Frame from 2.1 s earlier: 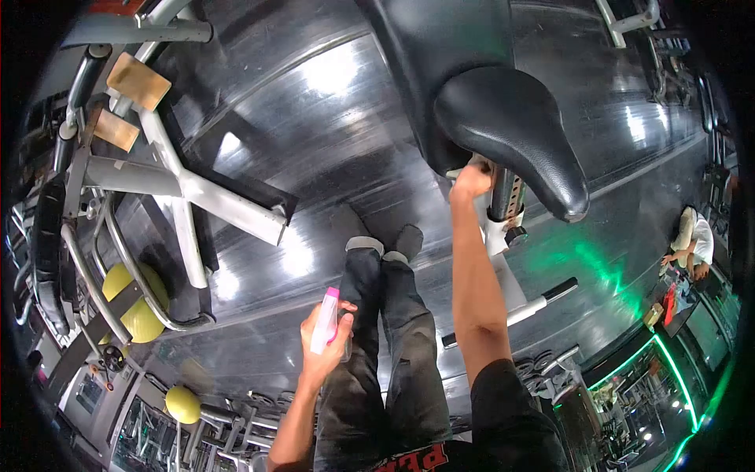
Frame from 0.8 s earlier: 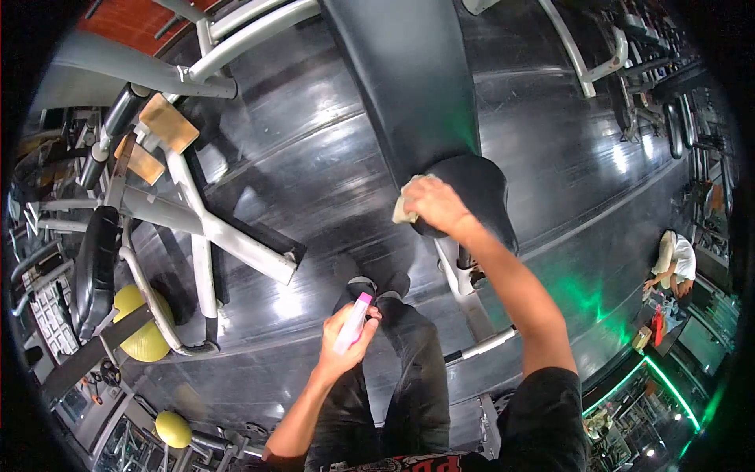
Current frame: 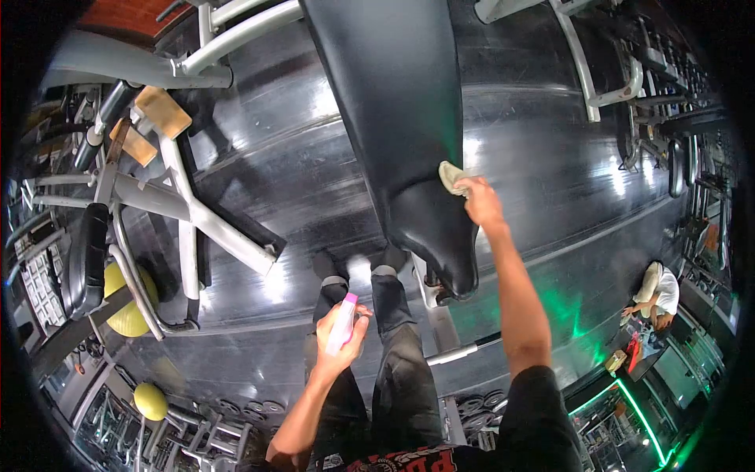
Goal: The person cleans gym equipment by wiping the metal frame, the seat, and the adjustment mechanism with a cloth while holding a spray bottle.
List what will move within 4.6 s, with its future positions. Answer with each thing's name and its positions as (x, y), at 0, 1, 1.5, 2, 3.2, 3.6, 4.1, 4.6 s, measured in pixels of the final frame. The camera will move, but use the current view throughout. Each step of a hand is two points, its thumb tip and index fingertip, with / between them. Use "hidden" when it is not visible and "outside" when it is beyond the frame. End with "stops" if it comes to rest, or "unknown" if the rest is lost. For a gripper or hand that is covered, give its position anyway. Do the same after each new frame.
white and pink spray bottle: (342, 323) (336, 340) (334, 344) (337, 335) (332, 347) (347, 352) (340, 354) (354, 349)
beige cleaning cloth: (453, 178) (441, 194) (431, 220) (486, 218) (400, 213) (444, 284) (475, 292) (492, 190)
left hand: (364, 318)/(364, 310) (357, 334)/(357, 326) (354, 338)/(354, 330) (358, 330)/(358, 322) (354, 342)/(353, 335) (367, 346)/(368, 340) (360, 349)/(361, 341) (374, 346)/(373, 336)
right hand: (467, 198)/(453, 191) (456, 210)/(441, 207) (457, 243)/(441, 239) (506, 230)/(491, 222) (402, 233)/(393, 226) (459, 315)/(452, 309) (500, 301)/(493, 305) (508, 198)/(506, 170)

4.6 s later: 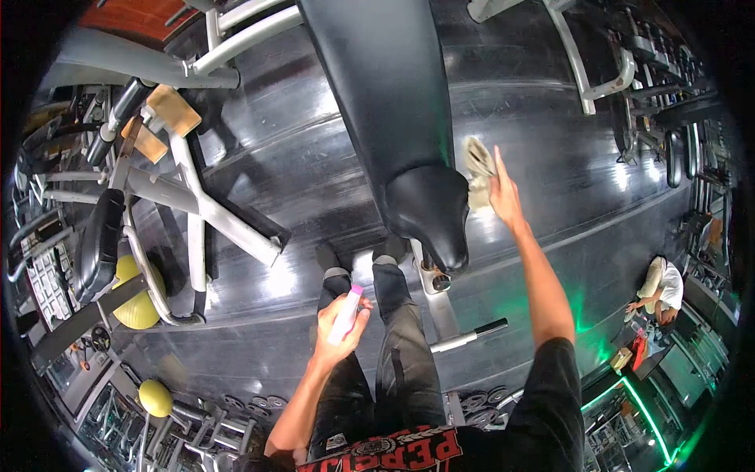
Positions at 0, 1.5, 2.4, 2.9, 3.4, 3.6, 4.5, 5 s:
white and pink spray bottle: (347, 314) (353, 344) (355, 348) (371, 316) (389, 295) (391, 305) (381, 325) (376, 352)
beige cleaning cloth: (479, 172) (417, 299) (439, 269) (471, 184) (480, 183) (441, 160) (466, 252) (457, 260)
left hand: (366, 311)/(365, 302) (371, 348)/(372, 341) (377, 348)/(376, 337) (396, 317)/(395, 305) (414, 295)/(411, 283) (409, 303)/(408, 291) (401, 330)/(400, 319) (392, 360)/(393, 351)
right hand: (495, 180)/(491, 154) (434, 312)/(433, 294) (452, 283)/(444, 274) (476, 206)/(473, 188) (497, 187)/(487, 173) (459, 167)/(450, 153) (484, 265)/(482, 249) (462, 285)/(461, 263)

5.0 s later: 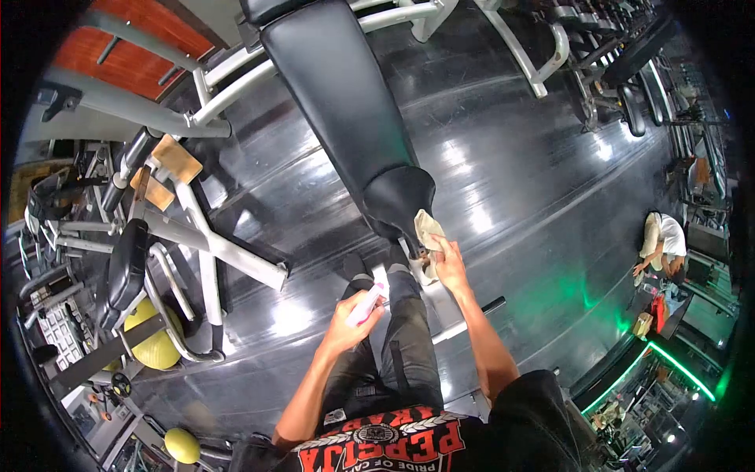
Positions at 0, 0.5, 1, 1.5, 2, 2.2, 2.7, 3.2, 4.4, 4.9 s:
white and pink spray bottle: (367, 304) (362, 318) (362, 361) (342, 389) (386, 357) (408, 345) (425, 328) (424, 309) (420, 342) (414, 344)
beige cleaning cloth: (429, 234) (422, 293) (427, 329) (419, 377) (455, 369) (478, 353) (508, 329) (467, 252) (428, 250) (432, 252)
left hand: (382, 309)/(381, 302) (376, 323)/(374, 314) (376, 366)/(374, 358) (355, 394)/(353, 386) (394, 364)/(391, 356) (417, 349)/(413, 343) (433, 329)/(430, 326) (433, 310)/(429, 307) (427, 338)/(425, 334) (424, 341)/(421, 337)
right hand: (439, 254)/(433, 235) (431, 296)/(430, 283) (441, 335)/(437, 320) (429, 384)/(429, 368) (464, 375)/(462, 359) (489, 359)/(486, 342) (519, 331)/(512, 319) (468, 258)/(467, 247) (441, 253)/(425, 250) (445, 253)/(433, 247)

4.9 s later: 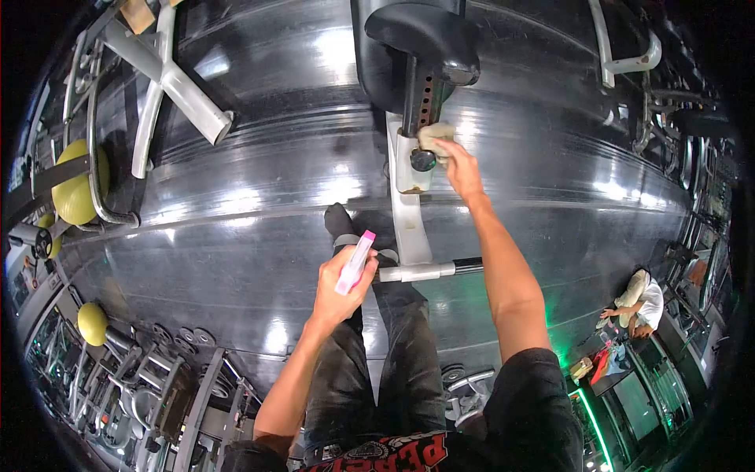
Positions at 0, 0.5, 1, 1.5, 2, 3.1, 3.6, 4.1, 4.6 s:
white and pink spray bottle: (355, 263) (358, 263) (345, 269) (364, 266) (366, 260) (358, 266) (359, 274) (359, 274) (371, 278)
beige cleaning cloth: (435, 139) (400, 131) (441, 214) (436, 166) (458, 166) (385, 173) (476, 147) (437, 168) (365, 201)
left hand: (374, 263)/(371, 255) (377, 263)/(375, 256) (366, 269)/(364, 262) (386, 267)/(385, 259) (389, 260)/(386, 253) (379, 266)/(376, 257) (379, 274)/(377, 268) (380, 275)/(378, 268) (393, 279)/(390, 272)
right hand: (454, 149)/(439, 133) (387, 161)/(385, 157) (452, 218)/(446, 205) (433, 190)/(432, 169) (453, 181)/(463, 166) (394, 189)/(378, 171) (470, 174)/(472, 153) (425, 198)/(422, 173) (386, 201)/(369, 185)

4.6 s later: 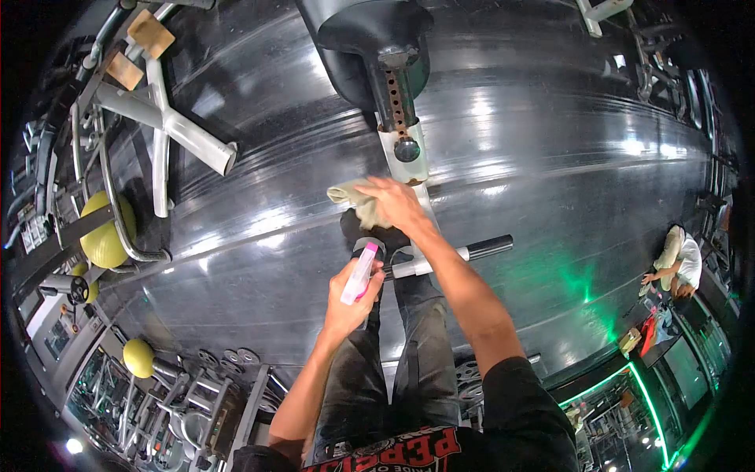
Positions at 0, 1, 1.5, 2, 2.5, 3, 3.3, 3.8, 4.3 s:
white and pink spray bottle: (360, 274) (353, 282) (332, 359) (369, 437) (482, 434) (522, 401) (552, 331) (478, 122) (470, 135)
beige cleaning cloth: (359, 202) (398, 187) (420, 234) (529, 309) (627, 292) (634, 321) (648, 239) (610, 77) (442, 64)
left hand: (382, 272)/(379, 266) (373, 283)/(369, 272) (366, 368)/(353, 345) (421, 447)/(389, 425) (511, 430)/(496, 419) (552, 398)/(538, 388) (581, 321)/(565, 311) (492, 116)/(480, 116) (485, 126)/(475, 124)
right hand: (379, 198)/(360, 186) (395, 203)/(384, 191) (435, 246)/(432, 229) (549, 327)/(548, 298) (647, 303)/(639, 278) (658, 323)/(649, 300) (674, 241)/(654, 220) (632, 76)/(611, 65) (455, 62)/(444, 50)

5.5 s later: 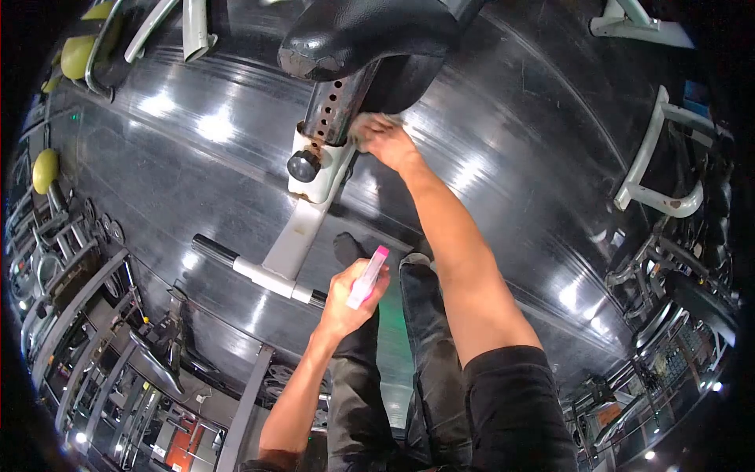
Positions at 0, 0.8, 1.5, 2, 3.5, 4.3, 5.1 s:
white and pink spray bottle: (368, 277) (368, 285) (352, 290) (346, 297) (268, 365) (305, 359) (286, 371)
beige cleaning cloth: (368, 127) (402, 139) (401, 114) (437, 71) (384, 251) (411, 344) (352, 312)
left hand: (385, 281)/(383, 271) (384, 289)/(384, 277) (371, 293)/(371, 281) (366, 300)/(365, 287) (284, 365)/(281, 356) (309, 364)/(308, 359) (296, 373)/(295, 368)
right hand: (381, 143)/(368, 140) (418, 153)/(403, 137) (402, 142)/(389, 122) (385, 77)/(384, 63) (400, 255)/(401, 240) (424, 356)/(427, 338) (361, 328)/(347, 319)

